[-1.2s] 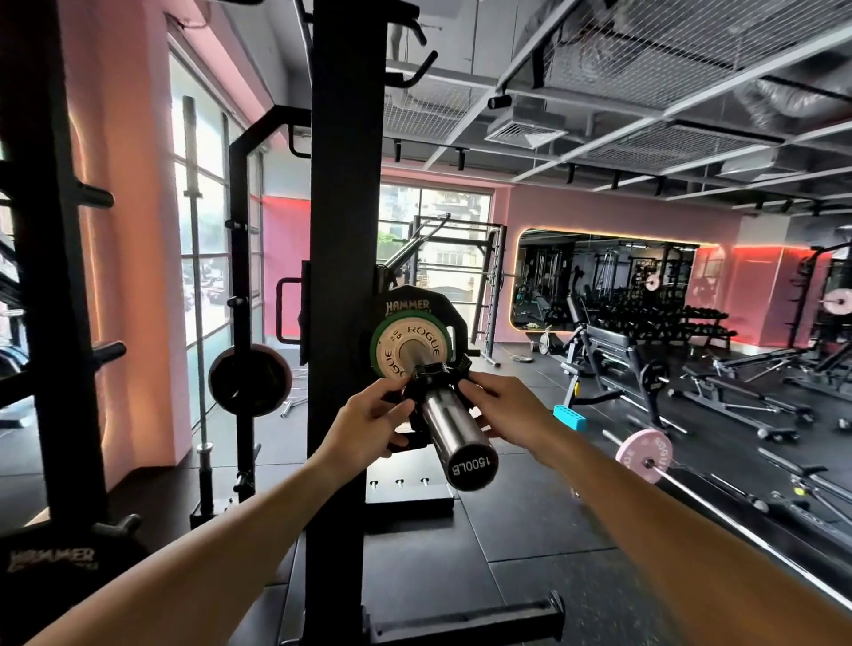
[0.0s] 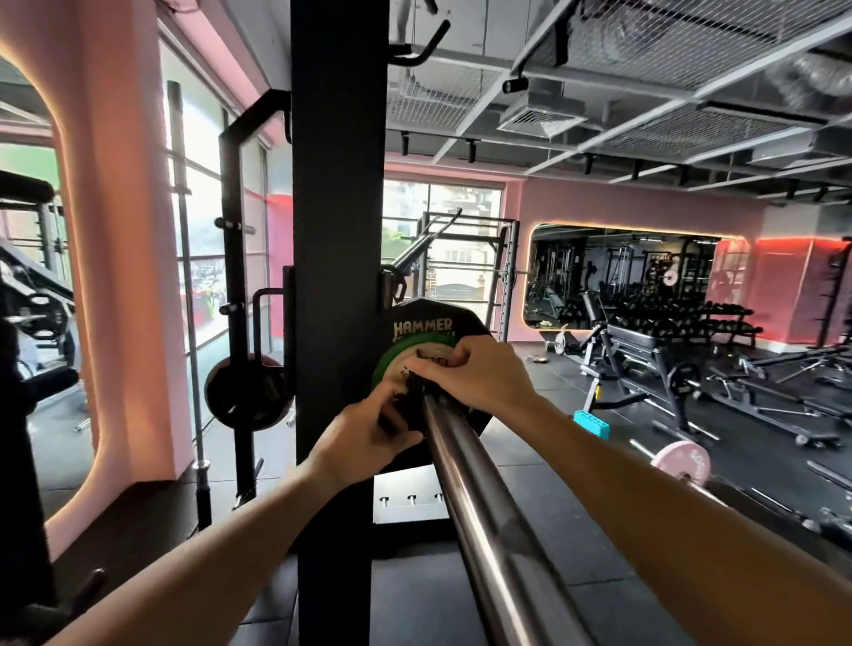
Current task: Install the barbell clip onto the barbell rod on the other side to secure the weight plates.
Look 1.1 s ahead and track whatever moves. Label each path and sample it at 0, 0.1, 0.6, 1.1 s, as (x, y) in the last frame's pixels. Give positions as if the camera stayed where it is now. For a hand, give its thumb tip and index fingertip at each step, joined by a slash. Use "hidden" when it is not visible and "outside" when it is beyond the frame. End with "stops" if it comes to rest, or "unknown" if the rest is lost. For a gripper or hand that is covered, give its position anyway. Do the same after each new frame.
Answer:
right hand: (407, 355)/(453, 379) (403, 356)/(451, 375) (439, 355)/(438, 387) (451, 372)/(455, 391)

